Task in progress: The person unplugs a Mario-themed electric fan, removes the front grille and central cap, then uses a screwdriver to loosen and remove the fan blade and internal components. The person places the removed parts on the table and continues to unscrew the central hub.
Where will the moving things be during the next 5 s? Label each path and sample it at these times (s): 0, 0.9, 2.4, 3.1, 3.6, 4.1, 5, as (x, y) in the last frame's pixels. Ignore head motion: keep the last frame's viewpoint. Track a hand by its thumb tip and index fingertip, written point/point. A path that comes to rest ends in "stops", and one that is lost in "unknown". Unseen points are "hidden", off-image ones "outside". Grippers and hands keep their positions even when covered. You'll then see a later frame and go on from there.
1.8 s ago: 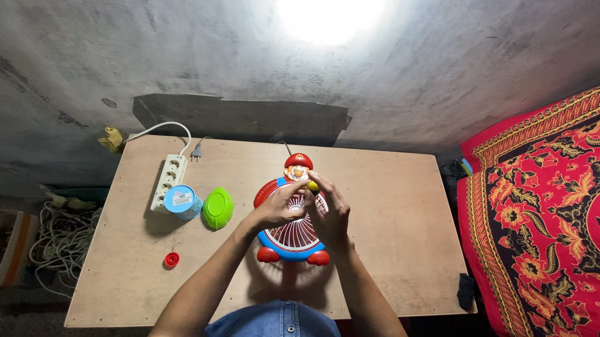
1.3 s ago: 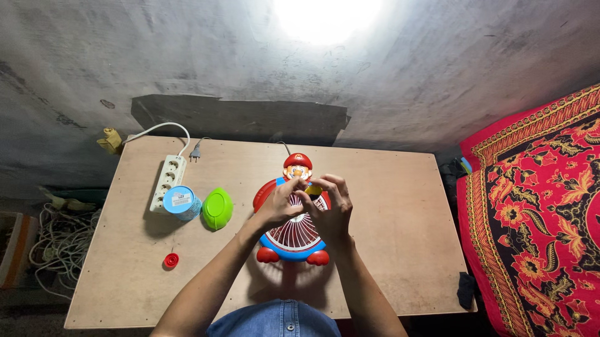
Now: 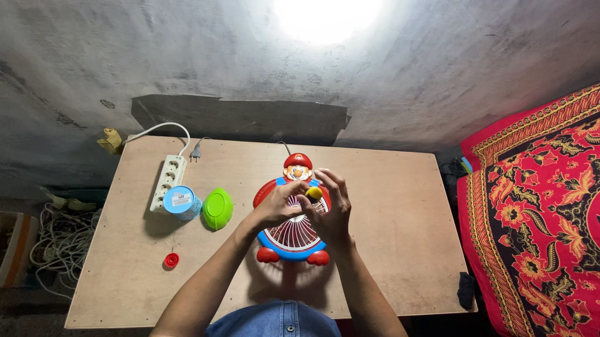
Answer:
yellow and black screwdriver: (312, 194) (311, 192) (315, 189) (338, 182) (309, 180) (230, 190) (183, 202)
left hand: (307, 209)/(310, 192) (306, 209)/(309, 191) (305, 212)/(307, 183) (264, 188)/(269, 182) (229, 197)/(241, 189) (188, 217)/(191, 214) (176, 252)/(173, 249)
right hand: (300, 195)/(317, 173) (301, 193)/(315, 181) (306, 191)/(320, 176) (358, 176)/(371, 164) (342, 173)/(350, 164) (261, 179)/(268, 164) (208, 193)/(211, 178)

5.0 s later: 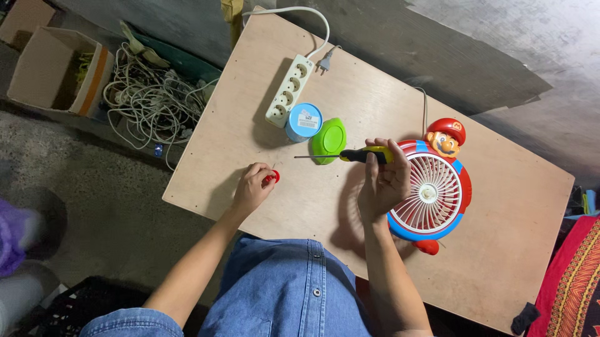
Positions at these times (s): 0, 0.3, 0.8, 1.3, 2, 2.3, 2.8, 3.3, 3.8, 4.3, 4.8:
yellow and black screwdriver: (347, 155) (350, 162) (413, 192) (494, 222) (443, 216) (444, 221) (454, 226) stops
small white cap: (427, 193) (427, 193) (427, 193) (427, 193) (427, 193) (427, 193) (427, 193) (438, 196) (394, 181) (300, 167) (286, 171)
left hand: (273, 180)/(272, 175) (302, 172)/(298, 152) (372, 156)/(384, 156) (457, 202)/(494, 182) (457, 219)/(470, 196) (443, 204)/(456, 182) (402, 203)/(412, 182) (416, 197)/(415, 184) (389, 181)/(389, 174) (282, 165)/(273, 151) (279, 169)/(274, 156)
right hand: (372, 155)/(389, 142) (380, 164)/(396, 153) (421, 216)/(434, 196) (491, 238)/(499, 232) (439, 221)/(446, 219) (449, 218)/(462, 216) (421, 205)/(430, 194) (443, 205)/(450, 198) (401, 194)/(410, 184) (302, 173)/(302, 166) (289, 181)/(289, 163)

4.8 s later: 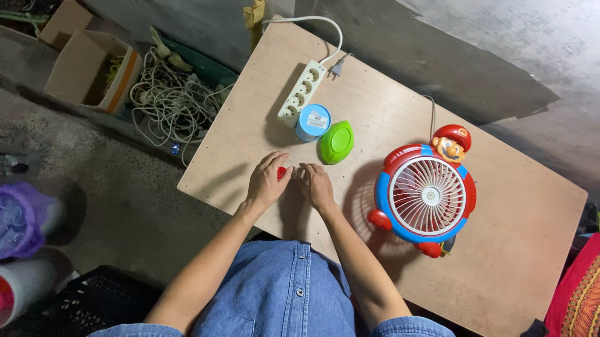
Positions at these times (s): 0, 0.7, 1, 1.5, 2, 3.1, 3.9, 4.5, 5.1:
yellow and black screwdriver: (449, 243) (449, 243) (449, 243) (449, 243) (449, 243) (449, 243) (449, 243) (460, 222) (500, 214)
round white fan grille: (428, 196) (428, 196) (419, 199) (422, 198) (432, 199) (290, 159) (284, 178) stops
left hand: (289, 168)/(285, 155) (394, 194)/(401, 175) (405, 198)/(416, 182) (396, 202)/(413, 182) (407, 204)/(427, 183) (270, 156)/(250, 138) (313, 164)/(304, 140) (454, 230)/(471, 209) (478, 202)/(513, 189)
right hand: (300, 181)/(300, 164) (431, 203)/(443, 193) (434, 219)/(443, 203) (441, 223)/(448, 206) (453, 224)/(462, 207) (323, 162)/(325, 149) (346, 174)/(355, 160) (458, 227)/(472, 224) (501, 235)/(509, 224)

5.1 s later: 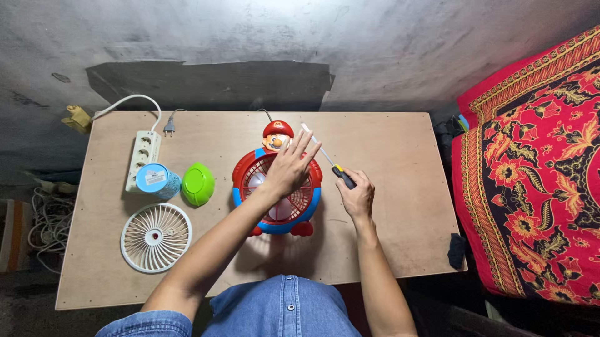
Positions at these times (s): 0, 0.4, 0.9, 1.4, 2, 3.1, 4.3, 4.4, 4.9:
yellow and black screwdriver: (334, 166) (312, 158) (309, 144) (302, 160) (302, 160) (282, 169) (287, 162) (285, 164) (288, 168)
left hand: (306, 167)/(317, 144) (281, 157)/(285, 149) (291, 176)/(293, 160) (278, 195)/(280, 183) (278, 195)/(283, 185) (280, 192)/(280, 187) (294, 181)/(286, 169) (286, 188)/(289, 161) (294, 178)/(287, 166)
right hand: (340, 181)/(343, 169) (337, 161)/(346, 135) (301, 153)/(307, 136) (292, 165)/(297, 151) (290, 165)/(296, 151) (278, 170)/(274, 161) (279, 167)/(287, 154) (285, 171)/(285, 153) (276, 170)/(291, 154)

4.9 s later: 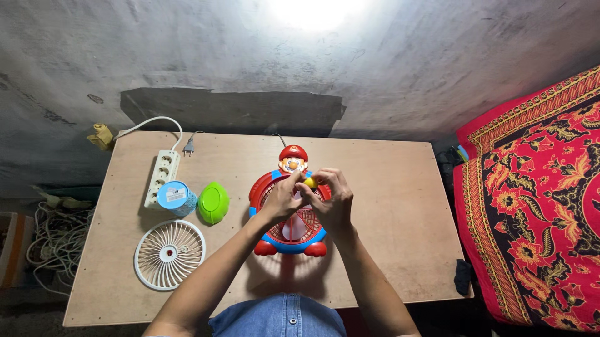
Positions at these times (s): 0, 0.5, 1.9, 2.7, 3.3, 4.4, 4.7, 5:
right hand: (299, 185)/(315, 172) (311, 188)/(318, 166) (299, 188)/(314, 173) (305, 185)/(310, 169) (306, 186)/(312, 171) (299, 187)/(315, 174) (310, 188)/(310, 169) (296, 190)/(314, 176)

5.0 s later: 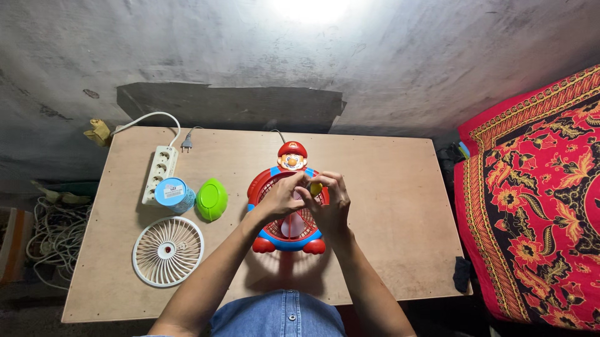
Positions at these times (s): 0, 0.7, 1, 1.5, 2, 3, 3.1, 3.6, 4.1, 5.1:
left hand: (311, 200)/(308, 184) (312, 198)/(309, 178) (304, 196)/(311, 186) (307, 198)/(315, 175) (308, 204)/(310, 172) (309, 200)/(308, 184) (310, 201)/(308, 184) (308, 200)/(309, 183) (304, 198)/(310, 186) (311, 199)/(309, 178)
right hand: (296, 189)/(315, 175) (303, 186)/(316, 174) (310, 188)/(313, 169) (307, 188)/(312, 166) (307, 186)/(314, 169) (300, 189)/(317, 172) (300, 187)/(316, 173) (300, 190)/(316, 172) (309, 189)/(313, 165) (302, 187)/(315, 175)

